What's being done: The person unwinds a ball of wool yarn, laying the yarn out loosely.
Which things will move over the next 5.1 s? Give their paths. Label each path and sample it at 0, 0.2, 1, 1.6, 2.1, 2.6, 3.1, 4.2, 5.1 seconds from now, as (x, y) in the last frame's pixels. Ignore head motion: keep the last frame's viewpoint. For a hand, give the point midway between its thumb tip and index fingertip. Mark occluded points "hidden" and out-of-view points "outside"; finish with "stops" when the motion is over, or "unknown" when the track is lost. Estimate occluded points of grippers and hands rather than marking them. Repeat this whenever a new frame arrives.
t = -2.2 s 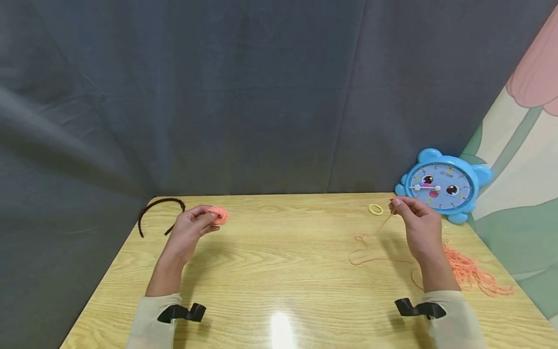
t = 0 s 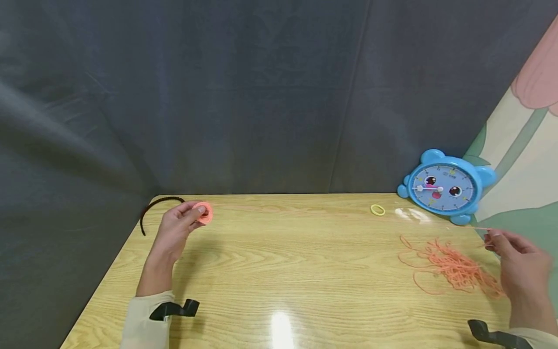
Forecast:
ball of orange wool yarn: (203, 212) (203, 213) (208, 216) (215, 220) (224, 222) (230, 223) (231, 224) (230, 225) (244, 234)
left hand: (213, 206) (213, 206) (218, 210) (226, 214) (233, 215) (238, 218) (239, 217) (239, 217) (251, 231)

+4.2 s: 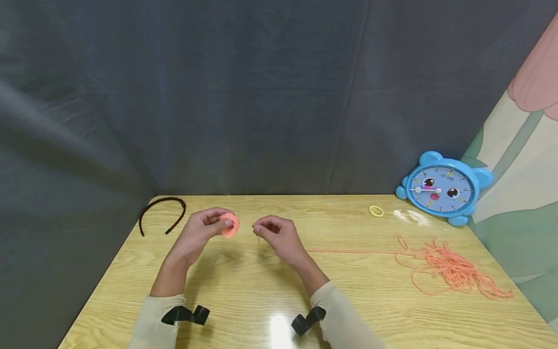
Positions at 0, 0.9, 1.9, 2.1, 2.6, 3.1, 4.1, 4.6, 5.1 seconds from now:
ball of orange wool yarn: (229, 225) (243, 235) (241, 232) (241, 232) (246, 239) (248, 242) (241, 231) (244, 232) (242, 235)
left hand: (238, 218) (250, 231) (245, 226) (243, 226) (250, 235) (251, 236) (244, 231) (246, 236) (255, 232)
right hand: (260, 228) (303, 230) (330, 227) (336, 224) (339, 222) (340, 222) (365, 213) (359, 216) (358, 217)

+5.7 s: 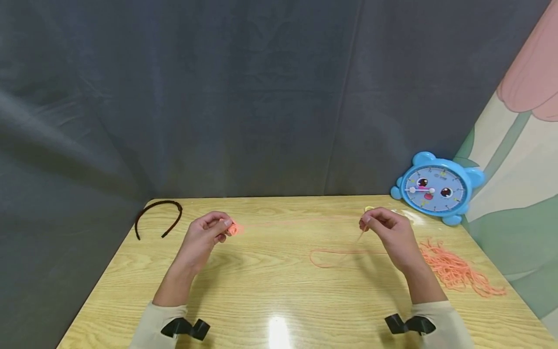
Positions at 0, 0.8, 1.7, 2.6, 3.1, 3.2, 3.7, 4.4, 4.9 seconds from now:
ball of orange wool yarn: (233, 229) (228, 224) (217, 220) (205, 220) (210, 222) (210, 222) (211, 223) stops
left hand: (238, 221) (235, 222) (229, 218) (215, 216) (220, 219) stops
right hand: (369, 219) (397, 216) (429, 216) (449, 222) (431, 241) (431, 242) (423, 223) (295, 227) (251, 236)

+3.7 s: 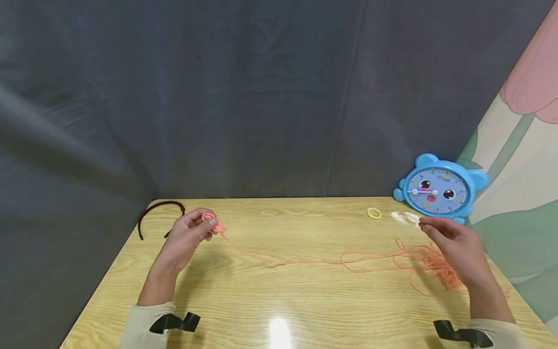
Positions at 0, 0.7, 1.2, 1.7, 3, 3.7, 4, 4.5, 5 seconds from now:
right hand: (426, 225) (298, 228) (253, 237) (241, 245) (321, 219) (360, 210) (376, 206) (410, 202) (446, 200)

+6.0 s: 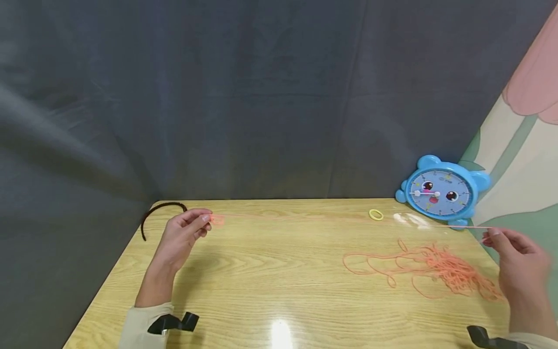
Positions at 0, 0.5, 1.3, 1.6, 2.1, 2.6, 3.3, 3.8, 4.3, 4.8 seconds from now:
right hand: (494, 228) (477, 242) (413, 219) (354, 213) (279, 229) (244, 241) (269, 236) (301, 223) (331, 212) (369, 203)

